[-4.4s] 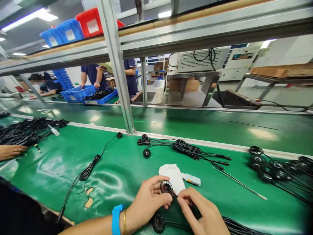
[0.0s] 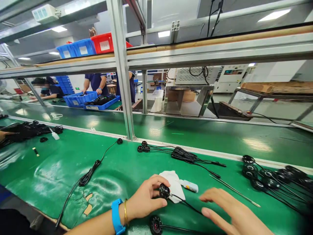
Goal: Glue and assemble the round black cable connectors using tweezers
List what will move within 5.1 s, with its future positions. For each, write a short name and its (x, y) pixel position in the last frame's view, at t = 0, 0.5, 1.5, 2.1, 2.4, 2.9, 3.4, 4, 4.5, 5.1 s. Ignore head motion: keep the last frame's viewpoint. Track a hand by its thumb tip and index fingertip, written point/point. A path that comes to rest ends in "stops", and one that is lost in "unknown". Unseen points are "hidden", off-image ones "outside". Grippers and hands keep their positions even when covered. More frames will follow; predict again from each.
round black connector with cable: (165, 193) (169, 194) (169, 204) (171, 202) (171, 201) (172, 203) (172, 206) (172, 204) (171, 203) (169, 203)
round black connector cap: (163, 189) (167, 191) (167, 201) (170, 200) (170, 198) (170, 200) (171, 204) (171, 202) (170, 201) (168, 200)
left hand: (169, 207)/(170, 188) (166, 190)/(172, 185) (167, 188)/(176, 203) (170, 195)/(175, 194) (170, 198)/(175, 193) (172, 195)/(176, 196) (174, 200)/(179, 200) (174, 197)/(177, 196) (176, 210)/(178, 200) (170, 208)/(177, 200)

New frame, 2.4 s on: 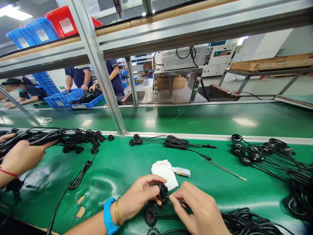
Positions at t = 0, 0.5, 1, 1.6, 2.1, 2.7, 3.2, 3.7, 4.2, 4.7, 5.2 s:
left hand: (161, 189)/(166, 183) (162, 187)/(168, 185) (164, 191)/(171, 189) (164, 188)/(169, 185) (168, 200)/(170, 189) (162, 198)/(169, 189) (166, 196)/(168, 188) (167, 197)/(168, 184) (164, 198)/(167, 187) (160, 194)/(167, 182) (161, 189)/(166, 181)
right hand: (175, 195)/(175, 203) (175, 197)/(175, 206) (175, 195)/(175, 204) (174, 198)/(173, 202) (171, 199)/(170, 205) (170, 200)/(170, 206) (173, 200)/(172, 206) (172, 200)/(173, 208) (170, 201)/(169, 206) (172, 200)/(172, 206) (174, 198)/(173, 206)

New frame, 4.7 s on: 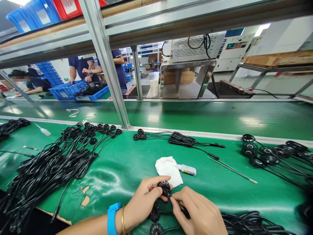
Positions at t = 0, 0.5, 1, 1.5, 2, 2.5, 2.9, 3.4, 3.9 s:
round black connector with cable: (165, 189) (165, 186) (167, 187) (165, 182) (168, 185) (171, 189) (170, 188) (167, 189) (167, 187)
round black connector cap: (164, 187) (164, 184) (165, 184) (163, 180) (166, 183) (168, 187) (168, 186) (166, 187) (166, 185)
left hand: (165, 190)/(171, 178) (166, 185)/(170, 178) (170, 190)/(172, 178) (167, 187)/(168, 174) (170, 191)/(171, 176) (175, 197)/(173, 181) (175, 193)/(174, 179) (176, 195)/(173, 182) (173, 192)/(171, 180)
right hand: (177, 198)/(176, 203) (179, 195)/(178, 203) (180, 195)/(189, 213) (179, 195)/(176, 191) (183, 192)/(183, 200) (184, 193)/(186, 206) (181, 192)/(184, 204) (175, 195)/(180, 205) (175, 196)/(178, 205)

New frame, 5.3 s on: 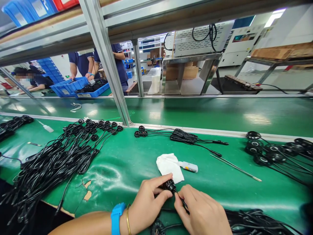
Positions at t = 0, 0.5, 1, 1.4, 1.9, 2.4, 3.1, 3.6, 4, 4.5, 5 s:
small white glue bottle: (189, 167) (189, 167) (189, 167) (189, 167) (189, 167) (189, 167) (189, 167) (189, 167) (189, 167) (189, 166) (201, 163)
left hand: (171, 194)/(175, 176) (174, 195)/(177, 178) (172, 186)/(175, 174) (172, 187)/(174, 174) (172, 186)/(174, 175) (173, 190)/(176, 175) (171, 188)/(175, 175) (174, 192)/(174, 176) (173, 198)/(172, 183) (175, 195)/(172, 183) (174, 194)/(170, 182)
right hand: (181, 193)/(184, 204) (179, 193)/(180, 202) (184, 192)/(181, 193) (183, 192)/(181, 196) (181, 192)/(180, 196) (182, 195)/(179, 197) (180, 194)/(179, 197) (180, 193)/(177, 198) (176, 197)/(177, 197) (186, 167)/(186, 163) (194, 163)/(194, 160)

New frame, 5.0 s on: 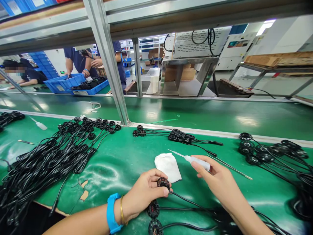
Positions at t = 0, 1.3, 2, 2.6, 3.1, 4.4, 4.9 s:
round black connector with cable: (163, 185) (157, 171) (158, 172) (158, 173) (159, 175) (162, 184) (163, 192)
round black connector cap: (163, 183) (156, 169) (157, 170) (157, 171) (159, 173) (162, 182) (162, 190)
small white glue bottle: (198, 163) (202, 180) (199, 186) (195, 168) (188, 168) stops
left hand: (173, 193)/(169, 181) (163, 174)/(159, 166) (164, 175)/(160, 167) (164, 176)/(160, 167) (166, 179)/(162, 170) (166, 193)/(167, 180) (163, 199)/(168, 186)
right hand: (192, 162)/(191, 160) (194, 180)/(194, 174) (193, 187)/(190, 179) (194, 168)/(193, 163) (187, 172)/(184, 166) (176, 193)/(173, 194) (176, 198)/(178, 200)

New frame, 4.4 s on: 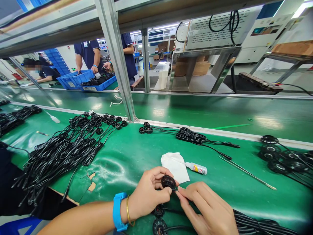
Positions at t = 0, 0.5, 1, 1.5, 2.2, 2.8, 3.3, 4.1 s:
round black connector with cable: (168, 183) (169, 192) (167, 176) (168, 185) stops
round black connector cap: (168, 181) (168, 190) (166, 174) (167, 183) stops
metal tweezers: (247, 173) (247, 173) (247, 173) (228, 166) (200, 192) (195, 186) (189, 183) (200, 194)
left hand: (172, 193)/(174, 180) (168, 199)/(175, 187) (173, 185)/(170, 170) (174, 196)/(174, 181) (177, 191)/(173, 182) (177, 192)/(176, 186) (177, 194)/(178, 188) (177, 196)/(176, 185)
right hand: (183, 195)/(180, 196) (183, 200)/(185, 203) (195, 181)/(195, 186) (243, 174)/(243, 180) (184, 186)/(181, 188) (180, 184)/(178, 185) (176, 183)/(173, 185) (184, 189)/(182, 192)

